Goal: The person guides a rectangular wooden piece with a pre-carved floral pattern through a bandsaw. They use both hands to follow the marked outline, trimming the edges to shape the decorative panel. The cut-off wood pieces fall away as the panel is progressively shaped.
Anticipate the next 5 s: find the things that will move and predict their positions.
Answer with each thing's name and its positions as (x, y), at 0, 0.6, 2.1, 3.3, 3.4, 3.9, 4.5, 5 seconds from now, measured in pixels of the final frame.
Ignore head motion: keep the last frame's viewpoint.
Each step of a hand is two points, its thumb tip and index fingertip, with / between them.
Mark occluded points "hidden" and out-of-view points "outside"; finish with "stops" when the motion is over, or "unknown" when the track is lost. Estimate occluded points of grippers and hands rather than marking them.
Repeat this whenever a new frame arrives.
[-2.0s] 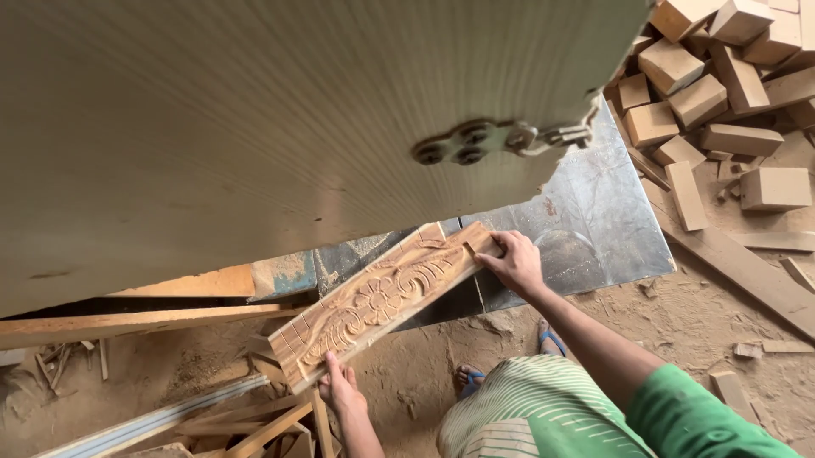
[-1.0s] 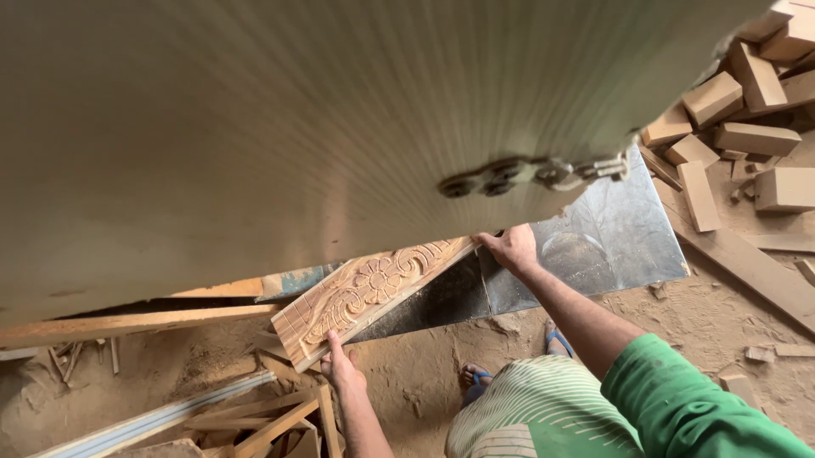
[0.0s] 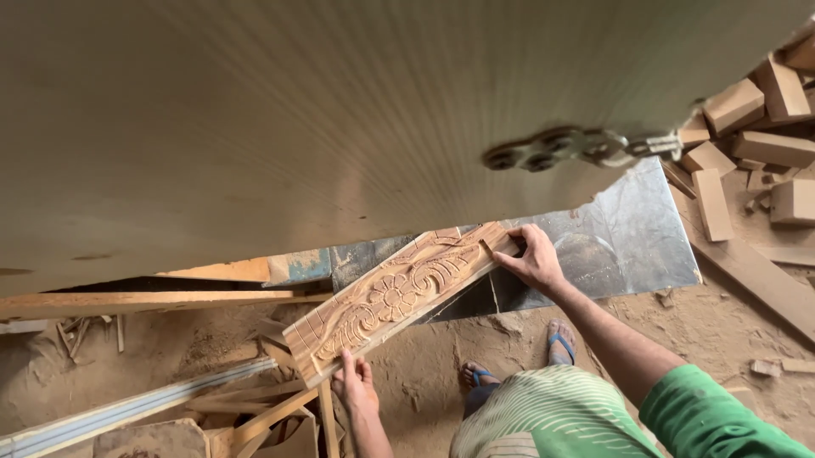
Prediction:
wooden panel with floral carving: (392, 298) (392, 276) (393, 267) (437, 322) (443, 336) (494, 366) (497, 340) (498, 336)
left hand: (343, 352)/(350, 353) (344, 328)/(348, 330) (346, 312)/(340, 319) (458, 408)/(440, 404) (454, 420)/(436, 419) (480, 446)/(462, 428) (485, 430)/(474, 404) (489, 426)/(476, 402)
right hand: (497, 255)/(512, 236) (495, 237)/(515, 220) (495, 227)/(510, 207) (539, 429)/(526, 424) (534, 400)/(525, 407) (550, 424)/(537, 409) (521, 291)/(521, 260) (524, 284)/(523, 254)

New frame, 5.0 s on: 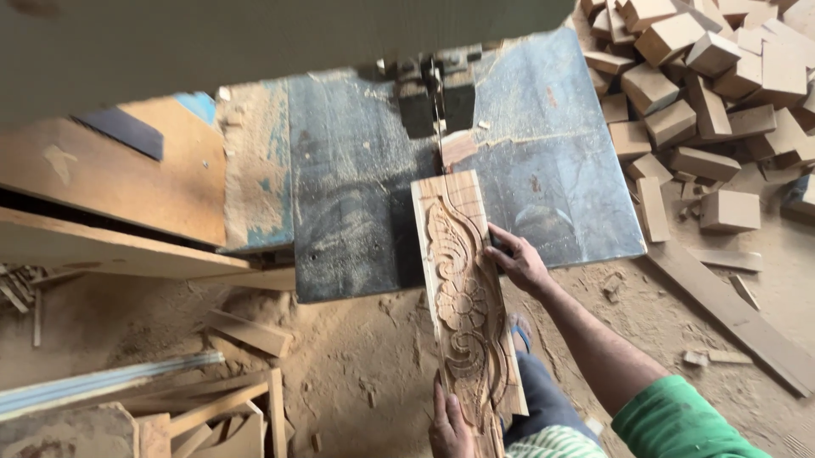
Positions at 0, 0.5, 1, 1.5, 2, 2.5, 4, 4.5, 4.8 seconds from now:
wooden panel with floral carving: (461, 303) (461, 302) (462, 300) (461, 301) (461, 297) (460, 291) stops
left hand: (450, 394)/(437, 373) (450, 396)/(435, 377) (451, 392)/(435, 374) (448, 394)/(432, 376) (451, 389)/(432, 369) (452, 385)/(433, 366) (445, 374)/(427, 357) stops

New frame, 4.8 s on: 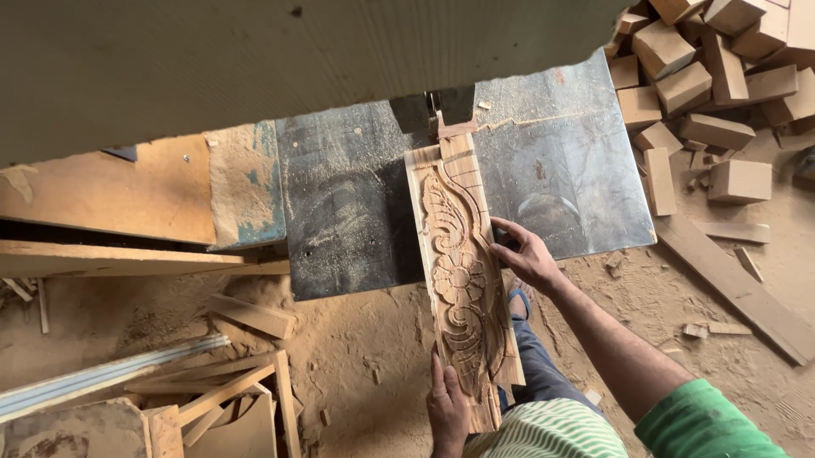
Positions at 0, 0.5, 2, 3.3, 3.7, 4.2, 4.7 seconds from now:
wooden panel with floral carving: (458, 277) (459, 274) (427, 265) (415, 263) (413, 258) (411, 257) (422, 269)
left hand: (449, 368)/(430, 350) (449, 366)/(430, 346) (397, 347)/(387, 329) (374, 336)/(365, 324) (370, 331)/(362, 319) (367, 327)/(361, 312) (382, 339)/(375, 329)
right hand: (490, 249)/(492, 220) (492, 247)/(492, 218) (466, 243)/(477, 222) (451, 246)/(472, 232) (449, 244)/(472, 234) (448, 244)/(471, 234) (458, 244)/(471, 236)

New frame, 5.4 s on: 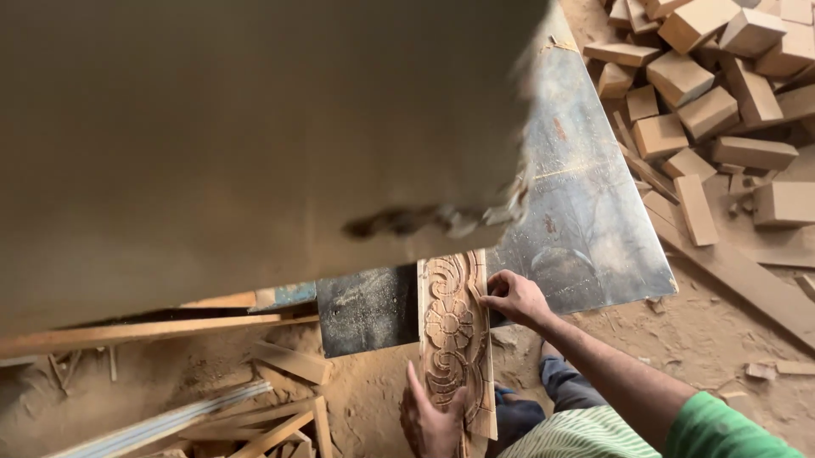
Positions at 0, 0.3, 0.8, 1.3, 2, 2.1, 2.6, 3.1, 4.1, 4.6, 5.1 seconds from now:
wooden panel with floral carving: (450, 322) (450, 323) (442, 317) (427, 309) (420, 302) (420, 301) (422, 301) (418, 295) (414, 287) (420, 286) (425, 285)
left hand: (470, 390)/(411, 362) (509, 396)/(434, 348) (482, 385)/(426, 337) (464, 380)/(410, 330) (451, 374)/(400, 321) (450, 374)/(399, 320) (456, 371)/(402, 319) (446, 367)/(396, 312) (442, 361)/(393, 304) (454, 357)/(398, 304) (465, 353)/(406, 305)
right hand: (481, 301)/(491, 289) (482, 299)/(493, 285) (475, 297)/(488, 283) (463, 297)/(477, 286) (456, 292)/(469, 292) (456, 291)/(469, 291) (458, 288)/(469, 291) (452, 289)/(465, 290) (448, 283)/(466, 290) (452, 279)/(469, 291) (457, 274)/(471, 288)

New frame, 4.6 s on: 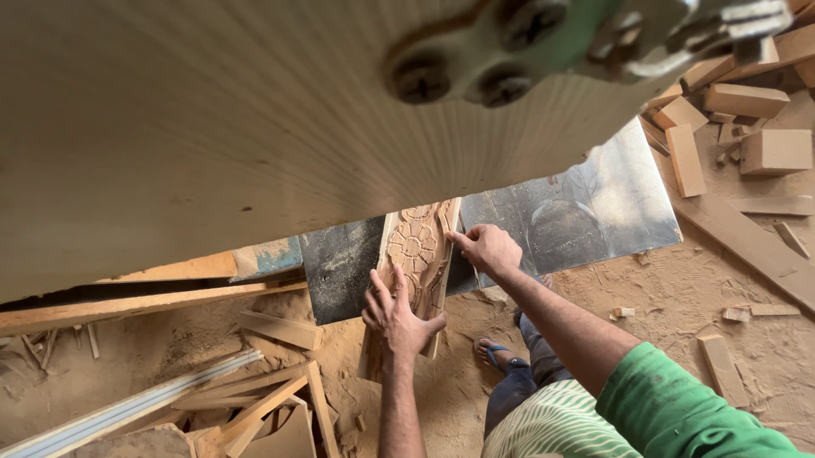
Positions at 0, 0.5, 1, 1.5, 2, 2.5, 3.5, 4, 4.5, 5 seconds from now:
left hand: (452, 317)/(392, 266) (463, 312)/(400, 266) (469, 306)/(404, 264) (468, 297)/(403, 257) (463, 314)/(400, 266) (453, 316)/(396, 265) (461, 316)/(402, 269) (462, 315)/(404, 265) (473, 309)/(409, 263) (485, 299)/(416, 264)

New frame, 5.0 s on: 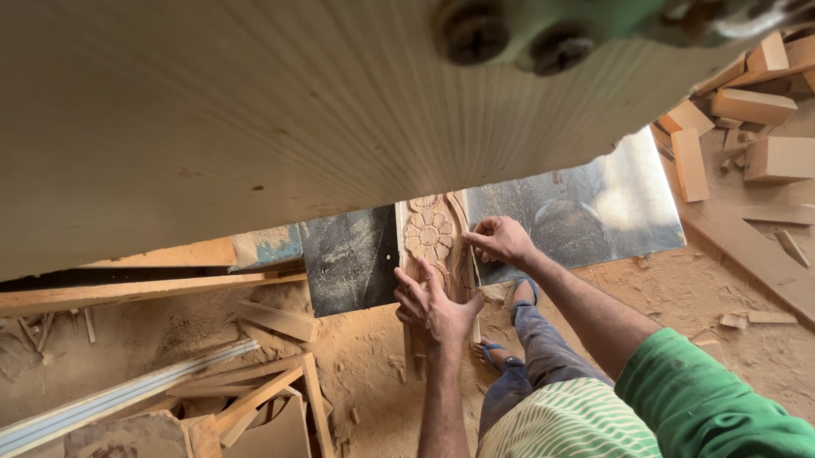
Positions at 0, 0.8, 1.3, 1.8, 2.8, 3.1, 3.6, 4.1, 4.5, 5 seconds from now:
wooden panel with floral carving: (430, 235) (434, 232) (436, 230) (437, 232) (443, 233) (443, 230) (447, 227) (450, 222) (452, 225) (453, 229)
left hand: (485, 297)/(417, 260) (497, 291)/(425, 258) (497, 285)/(431, 258) (451, 336)/(417, 318) (467, 334)/(433, 318) (468, 330)/(433, 316) (482, 326)/(443, 311) (493, 319)/(448, 304) stops
right hand: (464, 237)/(475, 244) (466, 234)/(480, 239) (467, 235)/(481, 225) (467, 233)/(480, 224) (472, 238)/(485, 221) (473, 235)/(485, 221) (476, 241)/(487, 212) (482, 232)/(491, 205) (485, 235)/(493, 210) (484, 241)/(492, 217)

